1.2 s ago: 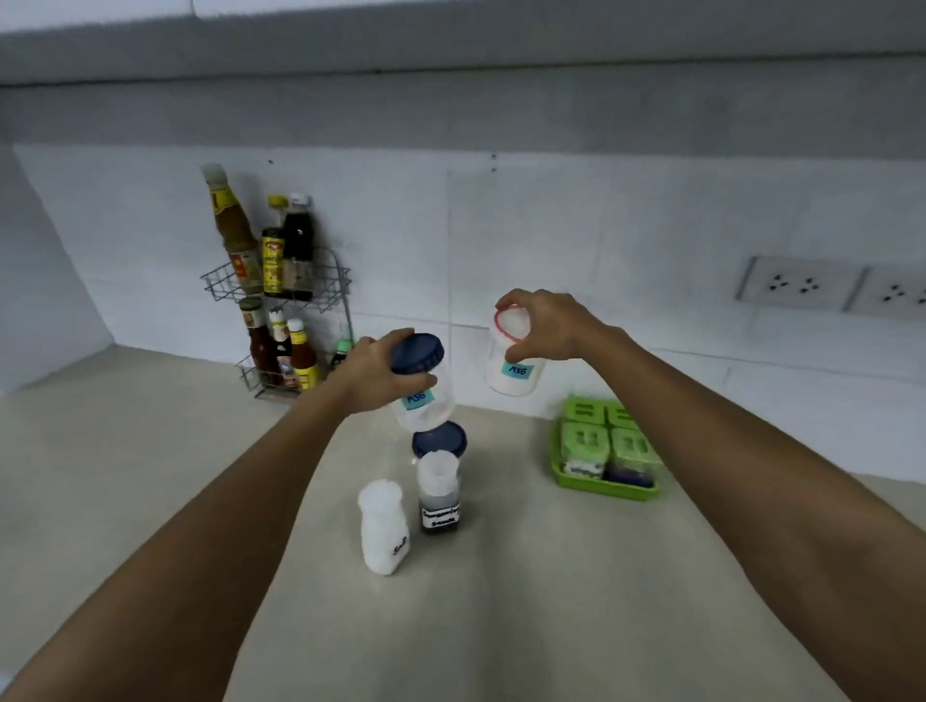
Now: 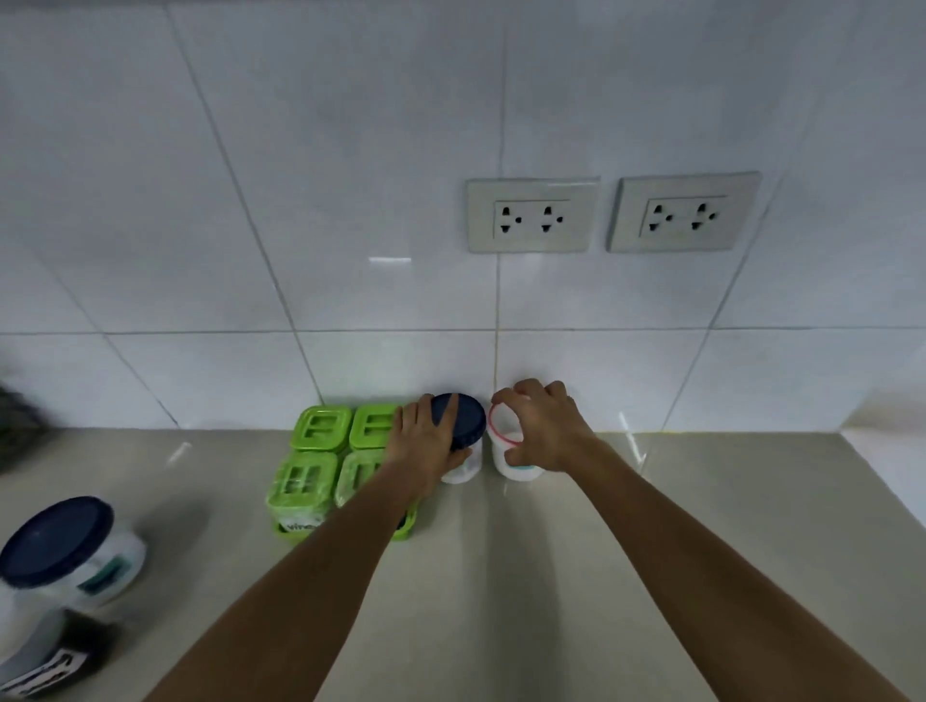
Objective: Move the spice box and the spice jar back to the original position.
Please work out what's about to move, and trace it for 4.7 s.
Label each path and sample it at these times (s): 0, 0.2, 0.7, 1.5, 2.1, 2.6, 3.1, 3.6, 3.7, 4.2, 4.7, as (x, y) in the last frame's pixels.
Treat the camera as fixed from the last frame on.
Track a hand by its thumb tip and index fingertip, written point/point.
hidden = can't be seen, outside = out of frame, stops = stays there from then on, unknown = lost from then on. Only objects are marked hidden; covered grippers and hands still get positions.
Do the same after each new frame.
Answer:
clear jar with navy lid: (75, 553) (75, 553) (75, 553) (75, 553) (78, 531) (171, 448) (523, 394) (600, 435) stops
white salt bottle: outside outside outside outside outside outside (323, 492) (528, 511) (536, 511) (542, 496) (562, 499)
left hand: (467, 444)/(451, 387) (465, 443)/(453, 386) (311, 491)/(290, 432) outside outside outside (327, 477)/(289, 403) (555, 510)/(523, 444) (564, 511)/(535, 446) (564, 514)/(537, 442) (575, 542)/(560, 490)
right hand: (506, 455)/(496, 397) (508, 458)/(495, 402) (395, 466)/(386, 414) (58, 555)/(39, 492) (53, 571)/(58, 508) (111, 482)/(142, 410) (486, 420)/(517, 360) (582, 449)/(604, 401) (580, 452)/(598, 404) (603, 435)/(605, 397) (569, 509)/(577, 456)

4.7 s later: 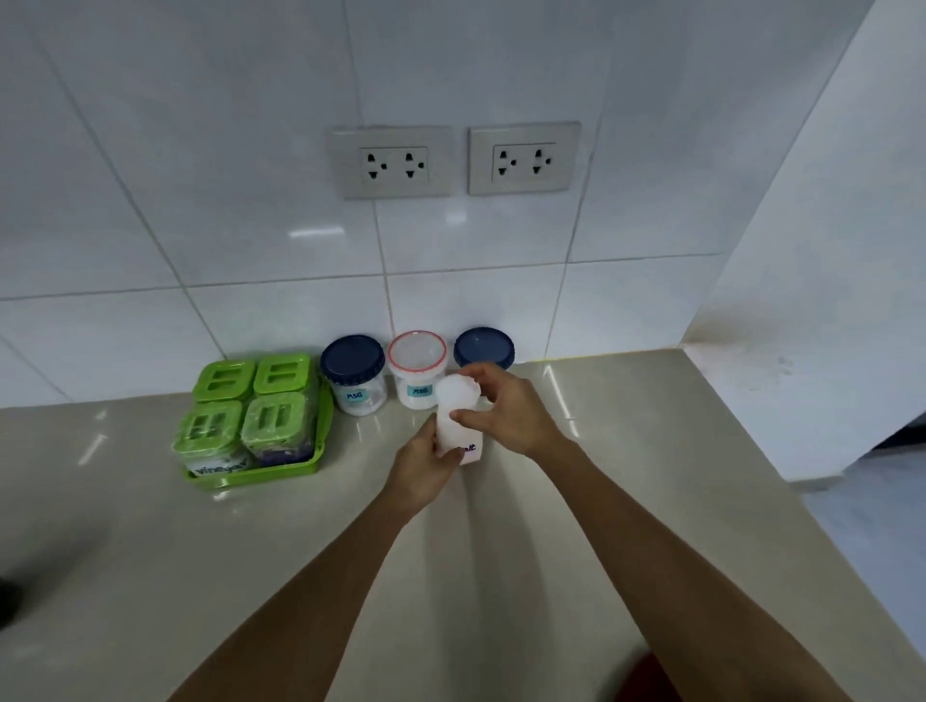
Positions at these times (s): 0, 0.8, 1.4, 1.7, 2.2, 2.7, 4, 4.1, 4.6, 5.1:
white salt bottle: (459, 418) (540, 352) (534, 357) stops
clear bottle of dark seasoning: (7, 601) (7, 601) (7, 601) (7, 601) outside (92, 507) (593, 350) stops
dark red cloth: (645, 680) (645, 680) (645, 680) (645, 680) (645, 680) (645, 680) (645, 680) (645, 680) (645, 680) outside
left hand: (462, 446)/(451, 408) (561, 403)/(533, 368) (306, 530)/(306, 486) (14, 658)/outside outside (48, 595)/(56, 533) (623, 403)/(586, 363) (622, 402)/(586, 364) (598, 457)/(588, 424) (680, 669)/(649, 599)
right hand: (452, 417)/(460, 375) (541, 345)/(548, 316) (366, 429)/(364, 376) (87, 535)/(73, 476) outside (8, 532)/(14, 472) (597, 345)/(582, 317) (595, 346)/(581, 317) (622, 373)/(621, 337) outside/(704, 668)

